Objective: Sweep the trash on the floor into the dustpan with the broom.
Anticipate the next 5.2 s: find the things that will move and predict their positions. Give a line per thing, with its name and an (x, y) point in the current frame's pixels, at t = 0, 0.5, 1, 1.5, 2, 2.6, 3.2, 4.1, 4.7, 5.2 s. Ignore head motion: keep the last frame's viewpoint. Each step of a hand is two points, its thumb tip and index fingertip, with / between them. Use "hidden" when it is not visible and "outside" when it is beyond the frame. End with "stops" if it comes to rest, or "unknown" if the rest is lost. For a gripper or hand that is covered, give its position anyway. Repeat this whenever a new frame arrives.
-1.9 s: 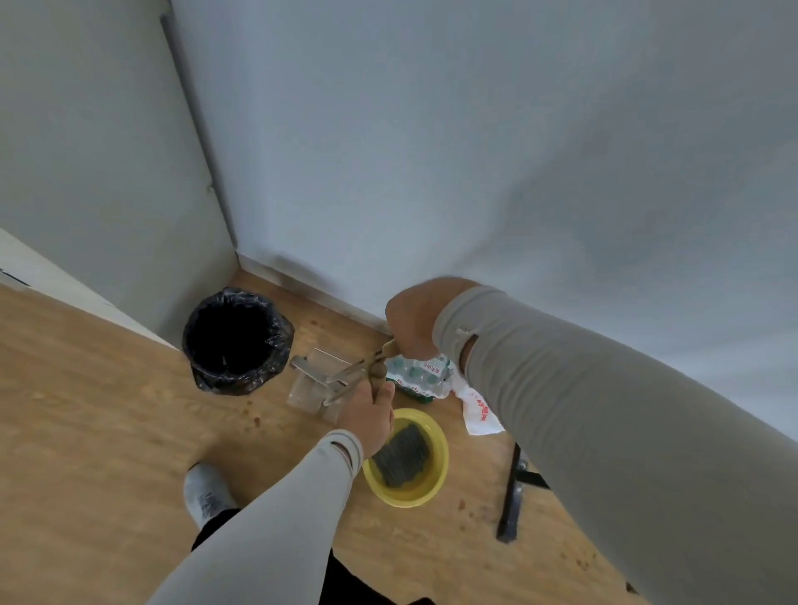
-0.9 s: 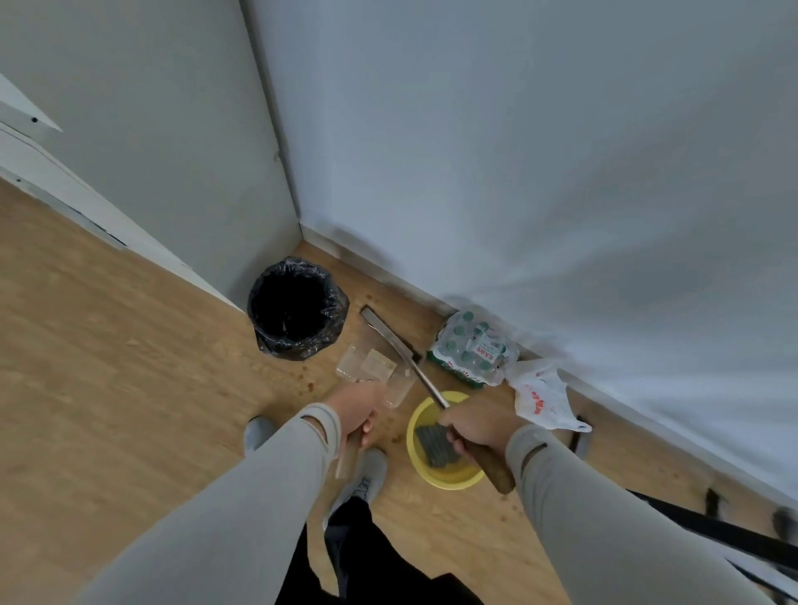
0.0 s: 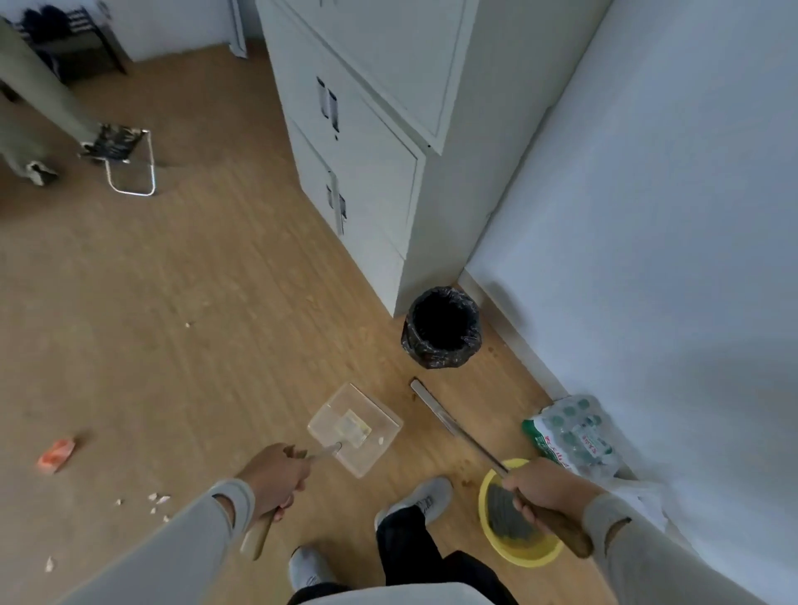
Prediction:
long-handled broom: (476, 447) (305, 456) (226, 393) (171, 341) (131, 270) (81, 229) (141, 277) (122, 266) (105, 286) (14, 402)
clear dustpan with long handle: (354, 429) (146, 520) (60, 561) (31, 497) (55, 386) (68, 331) (66, 330) (63, 345) (63, 359) (3, 530)
left hand: (300, 473)/(300, 478) (87, 602)/(95, 602) outside outside (35, 445)/(37, 442) (55, 365)/(62, 365) (45, 361)/(52, 363) (47, 364)/(56, 367) (54, 407)/(60, 409) outside
right hand: (515, 491)/(524, 509) (347, 474)/(350, 495) (266, 387)/(273, 399) (212, 339)/(217, 346) (162, 270)/(166, 276) (110, 226)/(120, 234) (174, 252)/(177, 259) (150, 233)/(154, 239) (141, 243)/(146, 250) (66, 355)/(74, 360)

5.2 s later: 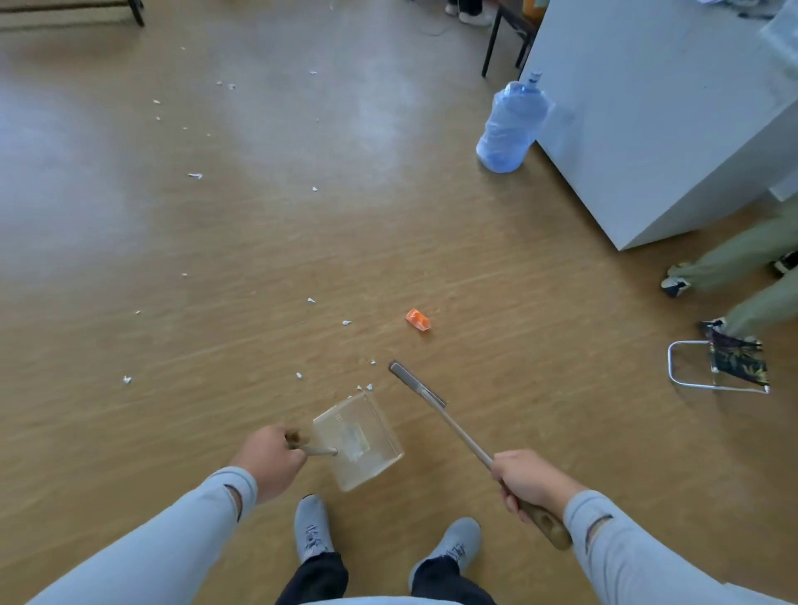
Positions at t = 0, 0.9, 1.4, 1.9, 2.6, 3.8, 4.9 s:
long-handled broom: (461, 432) (363, 436) (336, 408) (365, 382) (322, 402) (350, 330) (358, 265)
clear dustpan with long handle: (357, 440) (264, 418) (260, 414) (254, 417) (221, 421) (237, 383) (278, 282)
cluster of white paper scraps: (365, 388) (324, 398) (305, 439) (304, 440) (284, 441) (282, 426) (305, 368)
left hand: (296, 452)/(304, 451) (233, 421)/(235, 422) (232, 413)/(235, 416) (212, 430)/(218, 427) (183, 429)/(183, 429) (194, 388)/(194, 395) (251, 280)/(249, 280)
right hand: (501, 480)/(495, 489) (412, 466)/(407, 466) (363, 447)/(361, 451) (395, 414)/(391, 412) (366, 426)/(361, 418) (381, 355)/(377, 361) (395, 275)/(390, 272)

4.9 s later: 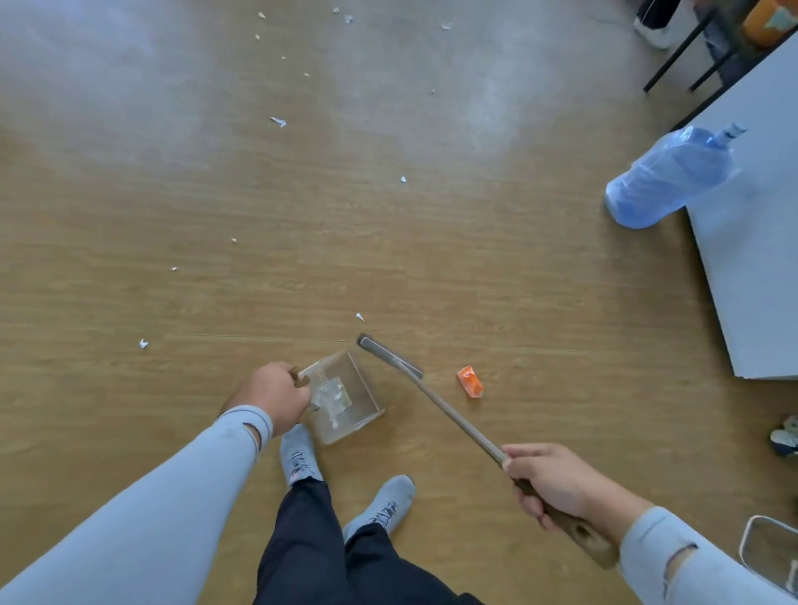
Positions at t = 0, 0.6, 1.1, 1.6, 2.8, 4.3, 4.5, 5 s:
long-handled broom: (455, 417) (396, 349) (430, 373) (500, 443) (611, 543) (574, 504) (536, 507) (611, 468)
clear dustpan with long handle: (338, 397) (323, 367) (333, 376) (355, 397) (465, 422) (478, 423) stops
orange wrapper: (470, 382) (470, 382) (470, 382) (470, 382) (453, 412) (472, 410) (471, 411) (462, 418)
cluster of white paper scraps: (330, 398) (319, 373) (328, 383) (351, 404) hidden hidden hidden hidden
left hand: (303, 385)/(301, 382) (290, 376)/(291, 378) (294, 378)/(295, 382) (306, 403)/(306, 413) (421, 395)/(420, 398) (450, 398)/(446, 395) (451, 401)/(447, 398) (396, 378)/(399, 381)
right hand: (508, 472)/(498, 450) (420, 394)/(416, 396) (465, 425)/(453, 416) (562, 521)/(550, 491) outside (575, 572)/(573, 543) (556, 585)/(551, 552) (645, 561)/(640, 529)

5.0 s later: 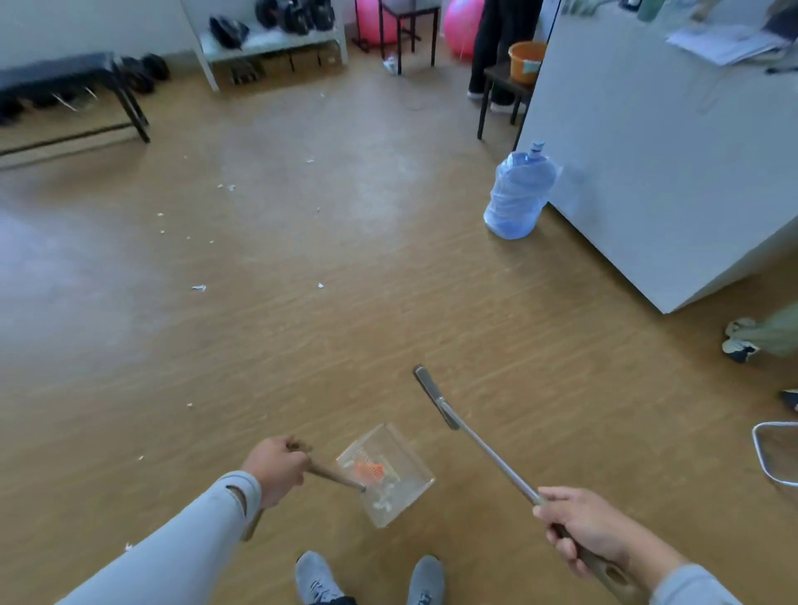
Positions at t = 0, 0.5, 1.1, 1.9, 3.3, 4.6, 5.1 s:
long-handled broom: (493, 454) (408, 347) (338, 257) (352, 181) (294, 183) (298, 132) (331, 94)
clear dustpan with long handle: (383, 474) (317, 385) (232, 276) (278, 198) (240, 196) (243, 170) (269, 107)
orange wrapper: (368, 472) (318, 396) (261, 323) (275, 257) (260, 263) (260, 242) (274, 175)
left hand: (298, 465)/(304, 466) (229, 387)/(229, 389) (183, 277)/(183, 280) (222, 196)/(224, 198) (226, 201)/(225, 200) (219, 167)/(220, 172) (232, 104)/(234, 106)
right hand: (538, 518)/(533, 494) (441, 394)/(434, 394) (364, 279)/(358, 281) (372, 192)/(369, 196) (307, 192)/(308, 197) (318, 138)/(313, 138) (347, 103)/(345, 98)

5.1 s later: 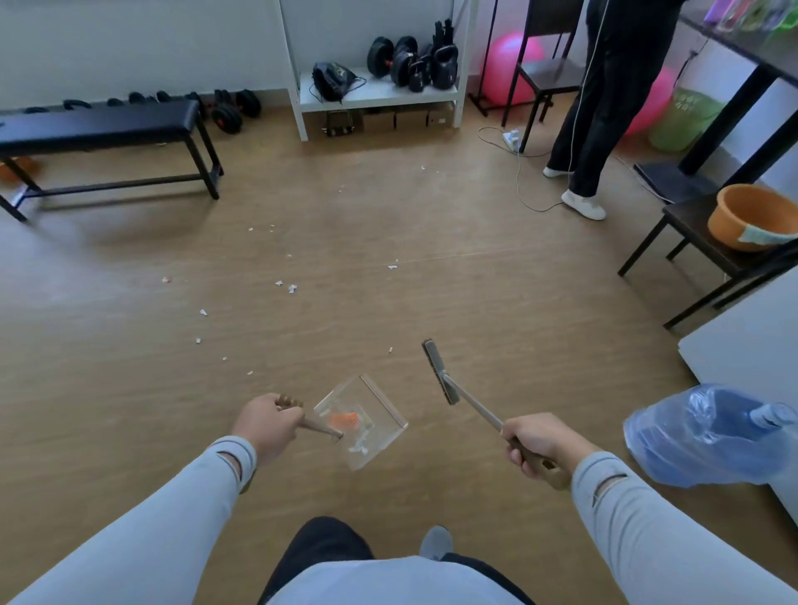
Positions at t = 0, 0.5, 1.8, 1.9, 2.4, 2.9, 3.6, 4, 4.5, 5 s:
long-handled broom: (480, 408) (466, 346) (416, 279) (414, 273) (396, 299) (379, 297) (453, 206) (450, 175) (420, 157) (413, 166)
clear dustpan with long handle: (359, 422) (351, 340) (337, 292) (336, 291) (328, 291) (325, 286) (370, 234) (380, 186) (355, 163) (363, 170)
orange wrapper: (343, 422) (338, 338) (327, 290) (327, 289) (320, 287) (315, 283) (358, 232) (370, 185) (348, 163) (352, 166)
left hand: (292, 418)/(295, 426) (298, 326)/(299, 333) (311, 290)/(310, 292) (311, 290)/(309, 290) (309, 287)/(311, 291) (309, 288)/(310, 289) (325, 226)/(328, 226) (341, 186)/(343, 185) (340, 166)/(340, 163) (354, 169)/(353, 172)
right hand: (508, 441)/(510, 441) (491, 370)/(490, 372) (436, 296)/(433, 303) (432, 292)/(429, 298) (430, 310)/(430, 311) (406, 310)/(406, 313) (470, 223)/(467, 228) (468, 191)/(467, 191) (437, 162)/(434, 169) (430, 171)/(425, 179)

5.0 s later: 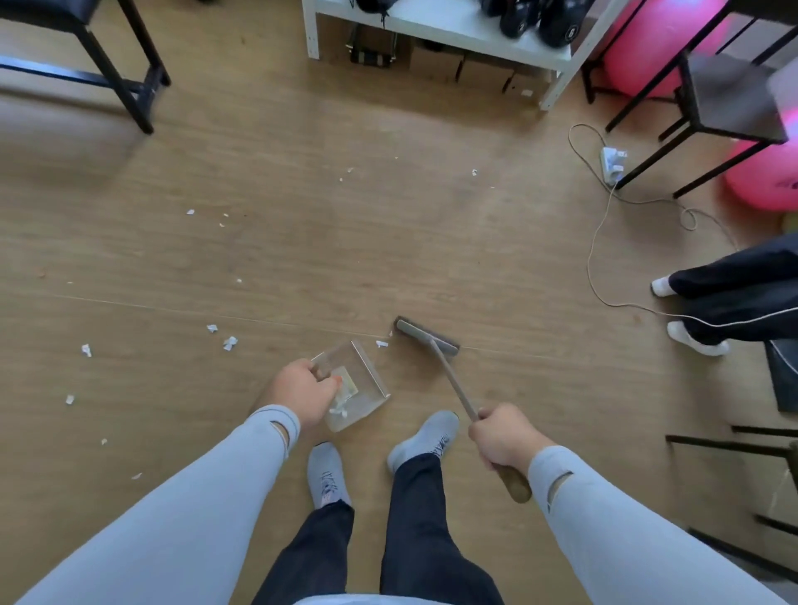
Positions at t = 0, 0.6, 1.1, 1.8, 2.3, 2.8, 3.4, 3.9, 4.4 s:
long-handled broom: (456, 384) (458, 386) (453, 414) (607, 372) (625, 354) (598, 267) (567, 251) (558, 198) (549, 205)
clear dustpan with long handle: (348, 385) (352, 385) (348, 391) (482, 310) (519, 235) (483, 166) (488, 180) (479, 161) (479, 158)
orange wrapper: (320, 407) (337, 380) (334, 387) (464, 300) (504, 228) (469, 156) (480, 170) (471, 152) (471, 151)
left hand: (329, 379)/(324, 387) (320, 381)/(321, 384) (314, 388)/(317, 390) (404, 280)/(405, 290) (424, 173)/(423, 185) (426, 119)/(420, 128) (459, 154)/(457, 156) (460, 136)/(455, 139) (459, 137)/(455, 142)
right hand: (486, 437)/(471, 437) (496, 443)/(478, 429) (514, 469)/(502, 444) (636, 419)/(634, 429) (638, 393)/(647, 398) (608, 300)/(605, 305) (553, 279)/(545, 272) (586, 233)/(581, 227) (553, 239)/(543, 246)

